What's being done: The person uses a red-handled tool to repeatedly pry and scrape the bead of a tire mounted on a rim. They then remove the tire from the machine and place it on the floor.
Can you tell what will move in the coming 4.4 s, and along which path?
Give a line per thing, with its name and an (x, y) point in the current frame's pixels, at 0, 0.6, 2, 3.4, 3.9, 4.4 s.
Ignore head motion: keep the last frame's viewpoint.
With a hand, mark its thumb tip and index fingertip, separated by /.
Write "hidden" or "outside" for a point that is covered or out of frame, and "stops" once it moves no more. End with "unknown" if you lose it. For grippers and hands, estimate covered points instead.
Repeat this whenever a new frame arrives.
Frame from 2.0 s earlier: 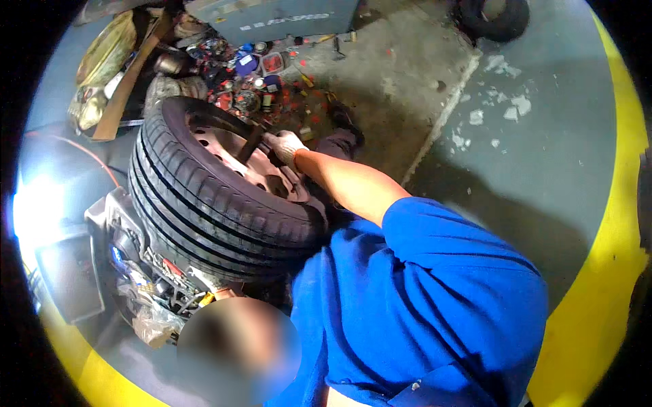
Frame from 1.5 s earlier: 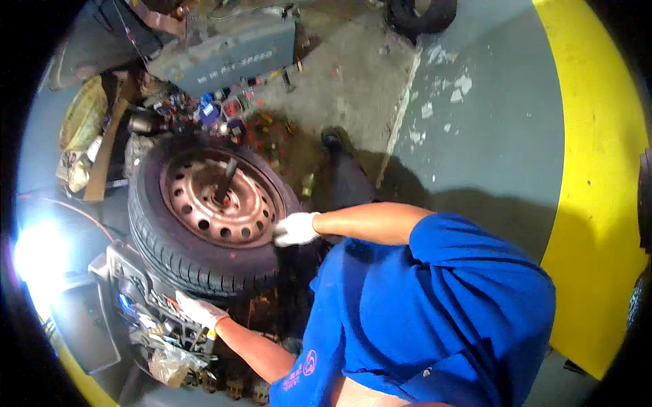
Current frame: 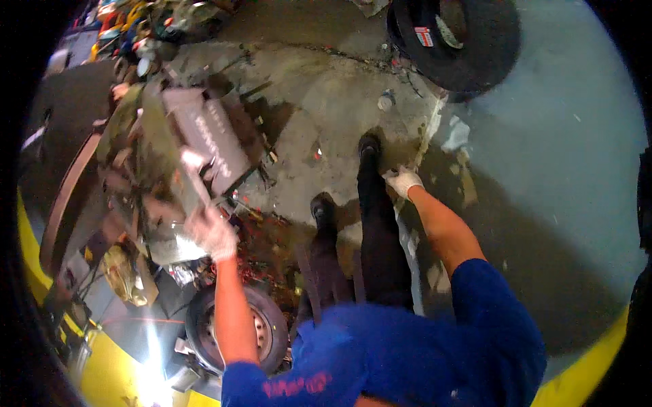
car tire on steel rim: (237, 326) (237, 326) (237, 326) (234, 330) (229, 337) (229, 337)
metal centering cone: (386, 101) (389, 101) (250, 359) hidden hidden (230, 377)
left hand: (211, 206)/(193, 195) (167, 227)/(159, 231) (256, 366)/(253, 360) (239, 363)/(238, 364) (239, 362)/(238, 363) (240, 358)/(240, 358)
right hand: (389, 178)/(397, 168) (377, 112)/(389, 103) (241, 361)/(249, 356) (265, 370)/(263, 365) (226, 361)/(217, 357) (227, 386)/(223, 380)

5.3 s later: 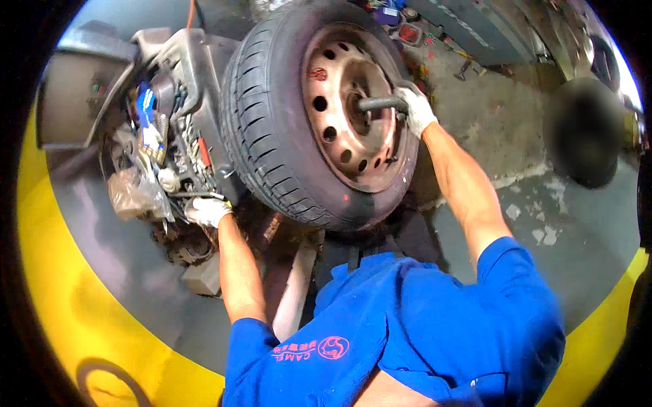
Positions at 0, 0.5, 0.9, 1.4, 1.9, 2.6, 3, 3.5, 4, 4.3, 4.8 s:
car tire on steel rim: (321, 114) (321, 114) (326, 121) (288, 144) (287, 138) (300, 148) (305, 148) (300, 151) (267, 185) (303, 142) (304, 138)
metal wheel-weight pliers: hidden hidden hidden hidden hidden hidden hidden (173, 262) (165, 197) (129, 204) (144, 189)
left hand: (195, 210)/(197, 211) (204, 197)/(203, 197) (178, 236)/(178, 232) (144, 220)/(150, 203) (151, 212)/(155, 201) (188, 200)/(176, 203) (145, 204)/(146, 204) (190, 256)/(199, 262) (197, 204)/(205, 203) (142, 195)/(141, 197) (132, 199)/(134, 197)
right hand: (394, 87)/(388, 87) (395, 84)/(394, 77) (397, 125)/(392, 118) (350, 171)/(370, 152) (343, 170)/(366, 149) (321, 173)/(359, 143) (314, 177)/(363, 141) (310, 180)/(354, 149) (300, 235)/(309, 223) (361, 224)/(370, 215) (353, 225)/(364, 218)

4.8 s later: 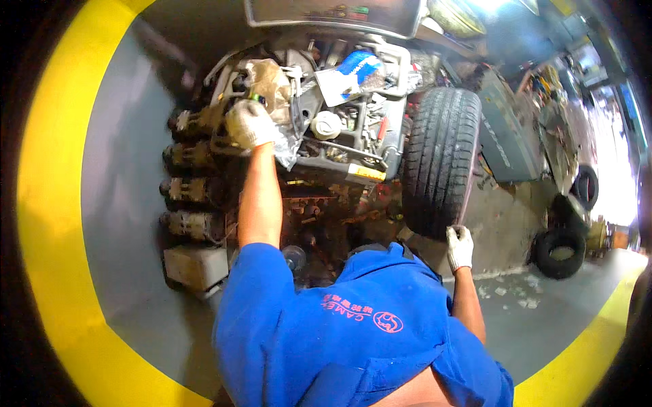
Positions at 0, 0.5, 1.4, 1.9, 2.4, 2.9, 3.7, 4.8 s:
car tire on steel rim: (442, 161) (448, 161) (475, 190) (439, 163) (443, 161) (438, 167) (418, 163) (416, 158)
black quick-release wing nut with red levers: hidden (221, 93) (520, 217) (487, 196) hidden hidden (452, 170) (421, 175)
left hand: (256, 103)/(252, 106) (214, 114)/(211, 120) (506, 240)/(503, 223) (388, 161)/(388, 163) (417, 142)/(415, 141) (412, 176)/(403, 169) (375, 204)/(372, 191) (394, 208)/(391, 186)
right hand: (450, 229)/(453, 229) (445, 227)/(447, 229) (509, 228)/(501, 221) (477, 208)/(479, 212) (451, 196)/(451, 190) (442, 195)/(442, 193) (451, 194)/(449, 194) (433, 152)/(430, 148)

